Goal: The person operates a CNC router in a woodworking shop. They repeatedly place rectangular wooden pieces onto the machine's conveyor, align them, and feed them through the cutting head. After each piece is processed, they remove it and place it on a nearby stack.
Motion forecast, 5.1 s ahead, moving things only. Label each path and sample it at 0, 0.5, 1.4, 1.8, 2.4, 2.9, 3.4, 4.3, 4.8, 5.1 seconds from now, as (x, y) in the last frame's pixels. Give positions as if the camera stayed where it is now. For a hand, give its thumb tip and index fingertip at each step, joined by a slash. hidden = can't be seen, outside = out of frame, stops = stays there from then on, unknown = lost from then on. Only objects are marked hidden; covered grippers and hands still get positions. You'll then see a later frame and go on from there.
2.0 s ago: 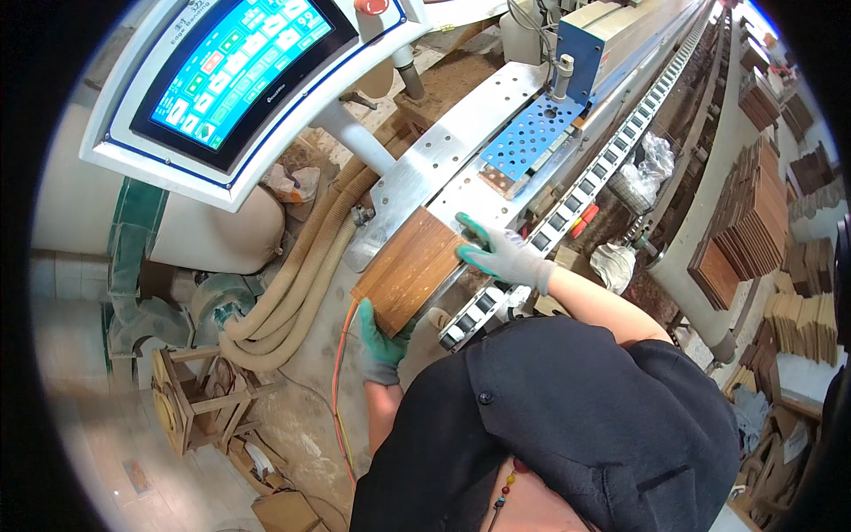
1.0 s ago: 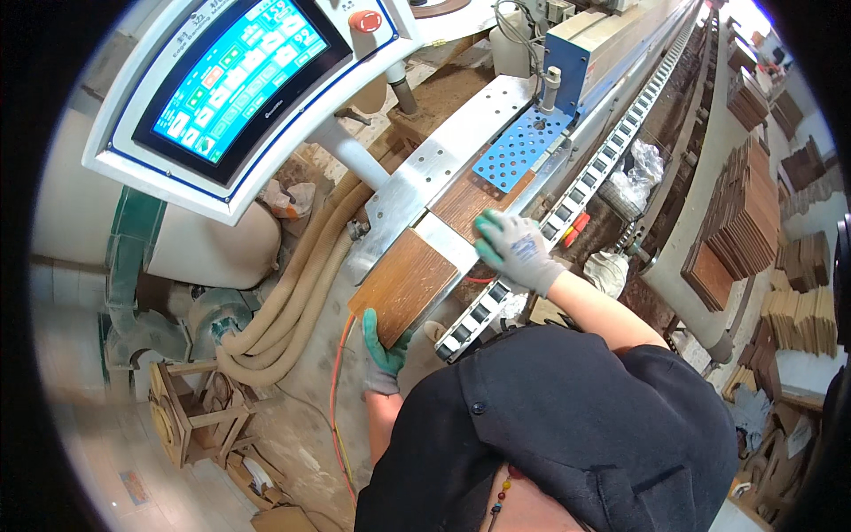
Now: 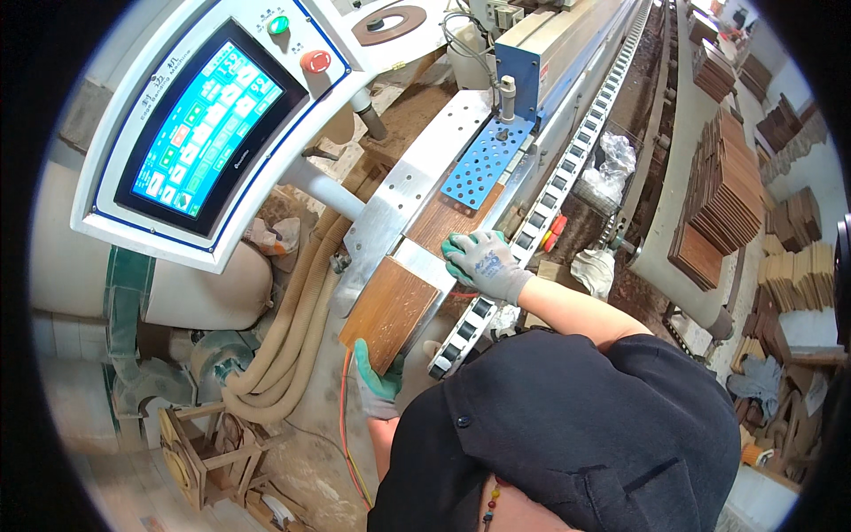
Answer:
brown wood-grain board: (451, 222) (451, 220) (473, 190) (510, 160) hidden hidden hidden hidden hidden hidden
brown wood-grain board: (388, 313) (388, 311) (389, 313) (389, 313) (399, 300) (453, 222) stops
left hand: (359, 341)/(372, 331) (357, 341)/(371, 332) (359, 342)/(369, 332) (354, 342)/(370, 330) (366, 347)/(376, 330) (395, 356)/(373, 338) (360, 341)/(375, 330) stops
right hand: (453, 267)/(451, 255) (454, 268)/(453, 256) (475, 237)/(475, 223) (509, 181)/(509, 168) (444, 266)/(435, 252) (498, 204)/(497, 182) (454, 268)/(455, 251) stops

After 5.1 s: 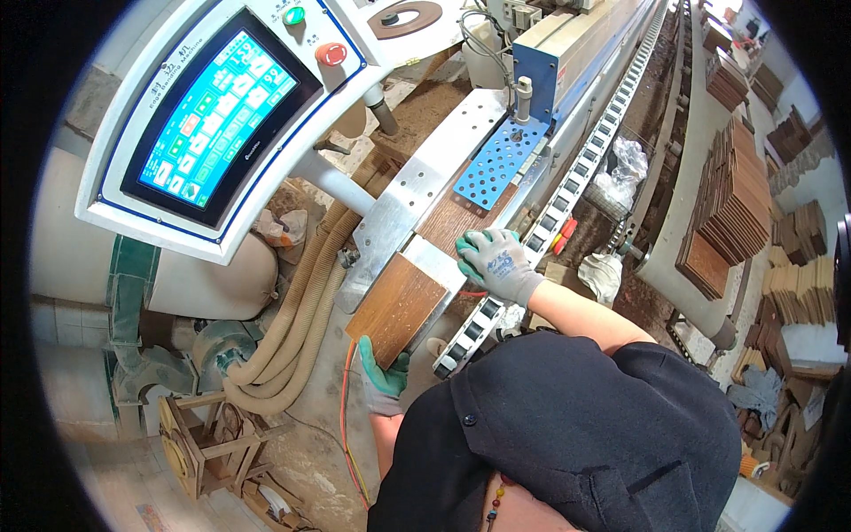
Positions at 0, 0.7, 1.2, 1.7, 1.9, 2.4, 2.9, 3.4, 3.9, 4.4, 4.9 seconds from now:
brown wood-grain board: (461, 221) (515, 165) hidden hidden hidden hidden hidden hidden hidden hidden hidden
brown wood-grain board: (398, 309) (397, 307) (405, 300) (462, 235) (468, 217) (462, 217) (463, 213) (463, 215) (463, 218) (491, 186) (526, 155)
left hand: (363, 337)/(379, 329) (362, 338)/(379, 328) (365, 337)/(382, 324) (387, 344)/(377, 327) (388, 346)/(377, 328) (389, 345)/(378, 329) (413, 355)/(373, 336) (410, 352)/(374, 334) (385, 346)/(380, 334) (369, 342)/(379, 333) (377, 342)/(376, 326)
right hand: (465, 263)/(466, 249) (519, 187)/(520, 174) (449, 282)/(441, 255) (510, 206)/(505, 189) (515, 194)/(510, 180) (467, 263)/(467, 250) (467, 262)/(468, 250) (466, 262)/(468, 250) (465, 266)/(464, 253) (495, 230)/(494, 216) (508, 214)/(510, 200)

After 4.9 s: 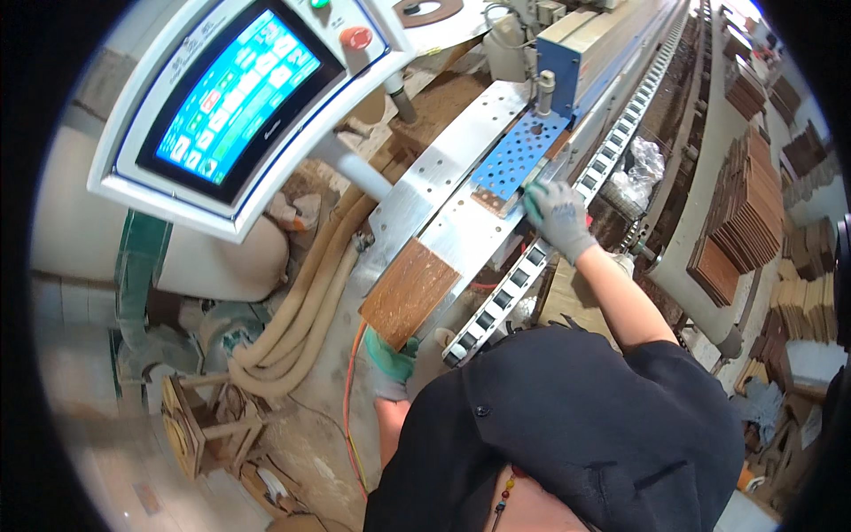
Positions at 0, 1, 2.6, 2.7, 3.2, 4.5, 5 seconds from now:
brown wood-grain board: (410, 293) (477, 212) (470, 217) (470, 216) (507, 179) hidden hidden
brown wood-grain board: hidden (413, 288) (401, 294) (404, 293) (408, 291) (485, 204) (481, 203)
left hand: (387, 328)/(386, 312) (416, 338)/(387, 320) (399, 346)/(376, 331) (404, 342)/(384, 328) (383, 329)/(391, 320) (408, 315)/(408, 311) (399, 315)/(394, 308)
right hand: (524, 206)/(527, 193) (524, 196)/(520, 179) (471, 268)/(468, 253) (471, 267)/(469, 253) (505, 230)/(505, 216) (520, 202)/(519, 190) (480, 248)/(482, 238)

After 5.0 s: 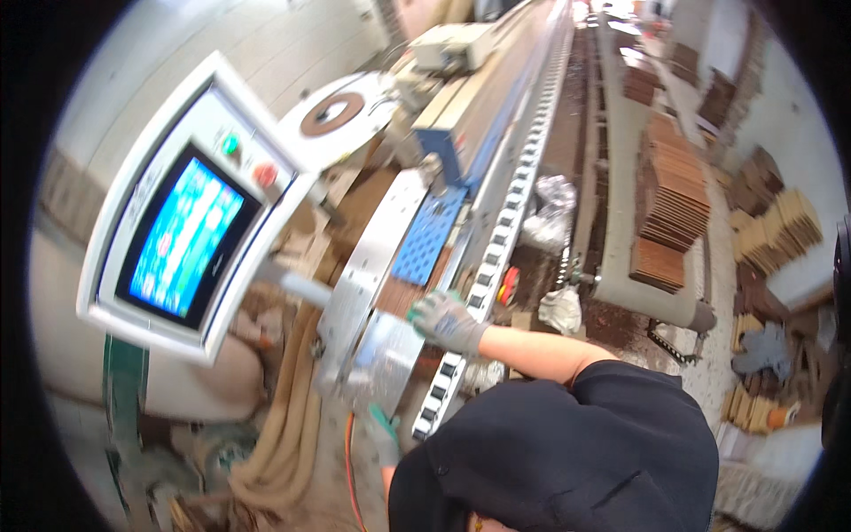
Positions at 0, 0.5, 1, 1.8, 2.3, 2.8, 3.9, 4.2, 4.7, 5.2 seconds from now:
brown wood-grain board: (411, 290) (409, 288) (412, 288) (412, 289) (433, 260) (454, 221) hidden hidden hidden hidden
brown wood-grain board: (658, 262) (658, 262) (658, 262) (658, 262) (658, 262) (658, 262) (644, 276) (637, 299) (579, 277) (403, 387)
left hand: (372, 407)/(367, 402) (375, 398)/(367, 398) (381, 406)/(373, 398) (376, 402)/(371, 398) (371, 410)/(365, 404) (417, 402)/(385, 391) (622, 277)/(611, 281) (608, 305)/(605, 312) (540, 298)/(542, 286) (382, 428)/(393, 404)
right hand: (421, 330)/(420, 321) (422, 326)/(415, 318) (434, 328)/(419, 317) (427, 322)/(419, 313) (441, 293)/(433, 287) (456, 254)/(450, 239) (658, 292)/(657, 293) (656, 307)/(655, 305) (606, 270)/(598, 258) (437, 347)/(428, 337)

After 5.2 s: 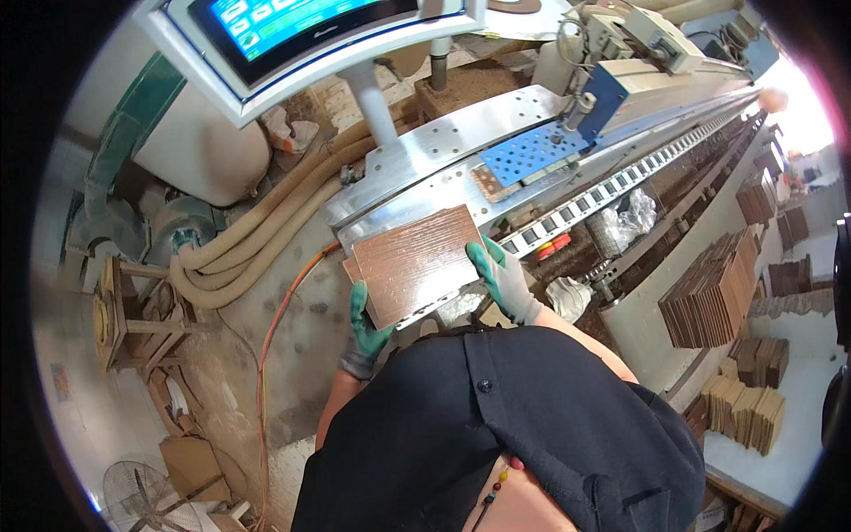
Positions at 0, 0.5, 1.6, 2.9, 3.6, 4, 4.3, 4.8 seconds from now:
brown wood-grain board: (419, 263) (477, 203) (540, 166) hidden hidden hidden hidden hidden
brown wood-grain board: hidden (375, 257) (373, 248) (493, 187) (471, 186) stops
left hand: (363, 288)/(385, 272) (340, 288)/(333, 262) (355, 283)/(346, 257) (326, 259)/(347, 246) (330, 262)/(349, 247) (337, 270)/(354, 256) (350, 270)/(357, 246) (343, 273)/(353, 249)
right hand: (471, 249)/(465, 235) (530, 196)/(531, 185) (527, 193)/(532, 184) (534, 197)/(542, 178) (454, 233)/(464, 209) (456, 229)/(460, 214) stops

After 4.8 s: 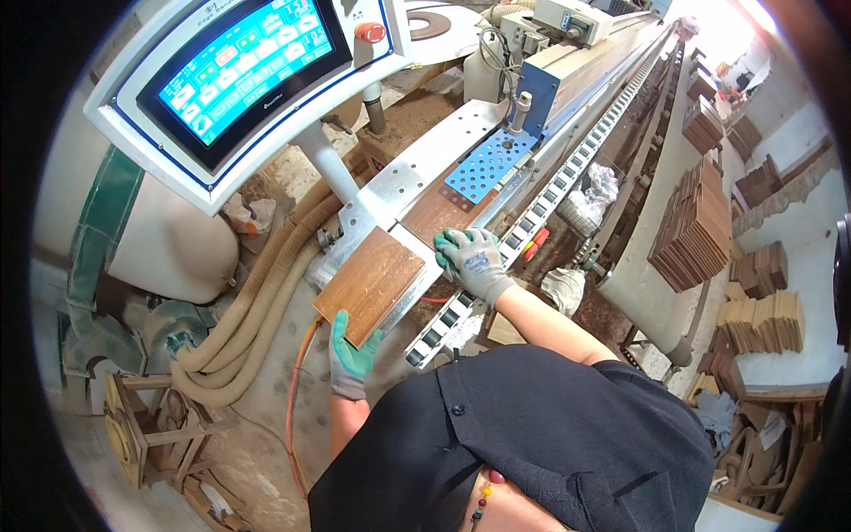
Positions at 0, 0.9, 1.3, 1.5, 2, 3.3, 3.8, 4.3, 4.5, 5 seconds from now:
brown wood-grain board: (445, 215) (510, 167) hidden hidden hidden hidden hidden hidden hidden hidden
brown wood-grain board: (371, 283) (371, 285) (383, 274) (435, 246) (450, 207) (450, 211) (447, 212) (479, 187) (502, 171) hidden
left hand: (350, 332)/(351, 307) (375, 332)/(338, 306) (332, 313)/(350, 299) (335, 315)/(350, 302) (342, 325)/(345, 303) (353, 328)/(343, 304) (359, 330)/(340, 305) (349, 331)/(343, 307) (357, 334)/(341, 309) (381, 331)/(345, 303)
right hand: (447, 260)/(442, 244) (493, 201)/(496, 192) (432, 251)/(426, 236) (486, 222)/(481, 214) (485, 214)/(489, 193) (444, 257)/(442, 242) (444, 257)/(443, 243) (471, 225)/(473, 216) (484, 208)/(487, 201) (445, 250)/(443, 228)

